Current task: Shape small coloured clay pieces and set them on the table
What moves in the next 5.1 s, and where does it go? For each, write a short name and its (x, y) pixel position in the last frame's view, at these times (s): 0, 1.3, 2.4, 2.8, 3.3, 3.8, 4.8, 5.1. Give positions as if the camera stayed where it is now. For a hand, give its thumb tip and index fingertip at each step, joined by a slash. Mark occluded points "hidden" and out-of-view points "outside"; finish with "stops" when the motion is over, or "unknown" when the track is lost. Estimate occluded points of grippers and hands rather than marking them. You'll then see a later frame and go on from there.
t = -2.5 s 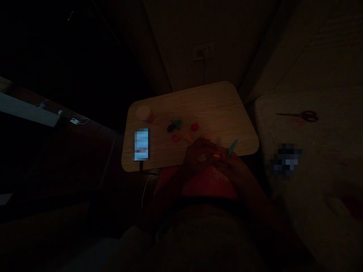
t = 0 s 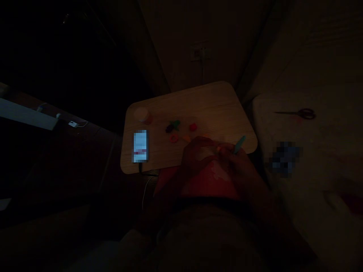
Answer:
teal plastic clay tool: (239, 145) (232, 149) (242, 153) (225, 152) hidden hidden hidden hidden
small orange clay piece: (218, 150) (220, 161) (216, 152) (213, 150) (212, 149) (211, 151) (211, 149) (205, 142)
left hand: (220, 158)/(217, 146) (225, 164)/(224, 162) (218, 157)/(216, 152) (216, 154)/(209, 152) (216, 152)/(205, 147) (217, 154)/(205, 149) (218, 154)/(204, 148) (210, 145)/(197, 140)
right hand: (217, 151)/(219, 150) (216, 161)/(217, 155) (215, 154)/(219, 154) (227, 145)/(218, 159) (217, 147)/(209, 149) (215, 149)/(212, 155) (216, 149)/(209, 151) (209, 142)/(205, 150)

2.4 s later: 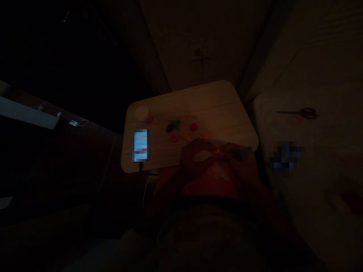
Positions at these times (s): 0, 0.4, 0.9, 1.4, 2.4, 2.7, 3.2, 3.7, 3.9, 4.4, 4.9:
teal plastic clay tool: (243, 153) (226, 151) hidden hidden hidden hidden hidden hidden hidden (217, 136) (220, 135)
small orange clay piece: (217, 151) (213, 150) (212, 148) (211, 150) (212, 148) (206, 142) (196, 135) (196, 136) (193, 138) (197, 140) (201, 142)
left hand: (219, 156)/(217, 152) (216, 153)/(209, 151) (216, 152)/(205, 147) (218, 154)/(206, 149) (218, 153)/(204, 147) (211, 144)/(198, 140) (201, 136)/(192, 136) (201, 138)/(190, 138) (199, 138)/(188, 138) (202, 142)/(197, 137) (205, 145)/(200, 139)
right hand: (216, 153)/(220, 153) (228, 145)/(219, 158) (217, 146)/(210, 149) (216, 148)/(212, 154) (217, 148)/(209, 151) (209, 142)/(205, 150) (201, 133)/(196, 141) (199, 135)/(198, 144) (197, 136)/(200, 145) (199, 139)/(200, 140) (199, 143)/(205, 145)

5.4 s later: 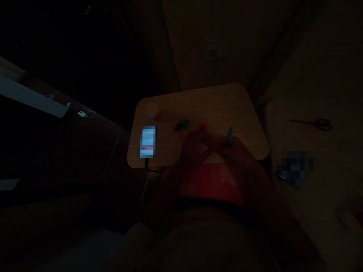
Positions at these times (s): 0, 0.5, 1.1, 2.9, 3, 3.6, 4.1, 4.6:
teal plastic clay tool: (229, 138) (228, 140) (227, 142) (229, 145) (228, 145) (232, 146) (242, 142) (240, 144)
small orange clay piece: (211, 145) (214, 147) (219, 151) (221, 156) (221, 156) (222, 155) (221, 149) (219, 150)
left hand: (216, 148)/(212, 139) (217, 149)/(211, 138) (223, 157)/(212, 137) (226, 162)/(214, 149) (225, 162)/(213, 148) (225, 158)/(215, 151) (225, 154)/(221, 148) (223, 153)/(223, 147)
right hand: (209, 149)/(214, 149) (209, 149)/(215, 150) (218, 153)/(215, 146) (219, 158)/(213, 154) (221, 155)/(214, 152) (216, 155)/(215, 153) (223, 144)/(224, 150) (215, 150)/(218, 150)

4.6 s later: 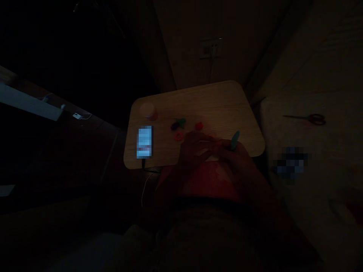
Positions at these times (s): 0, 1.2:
teal plastic clay tool: (234, 141) (243, 140)
right hand: (210, 149)/(214, 148) (218, 144)/(219, 145)

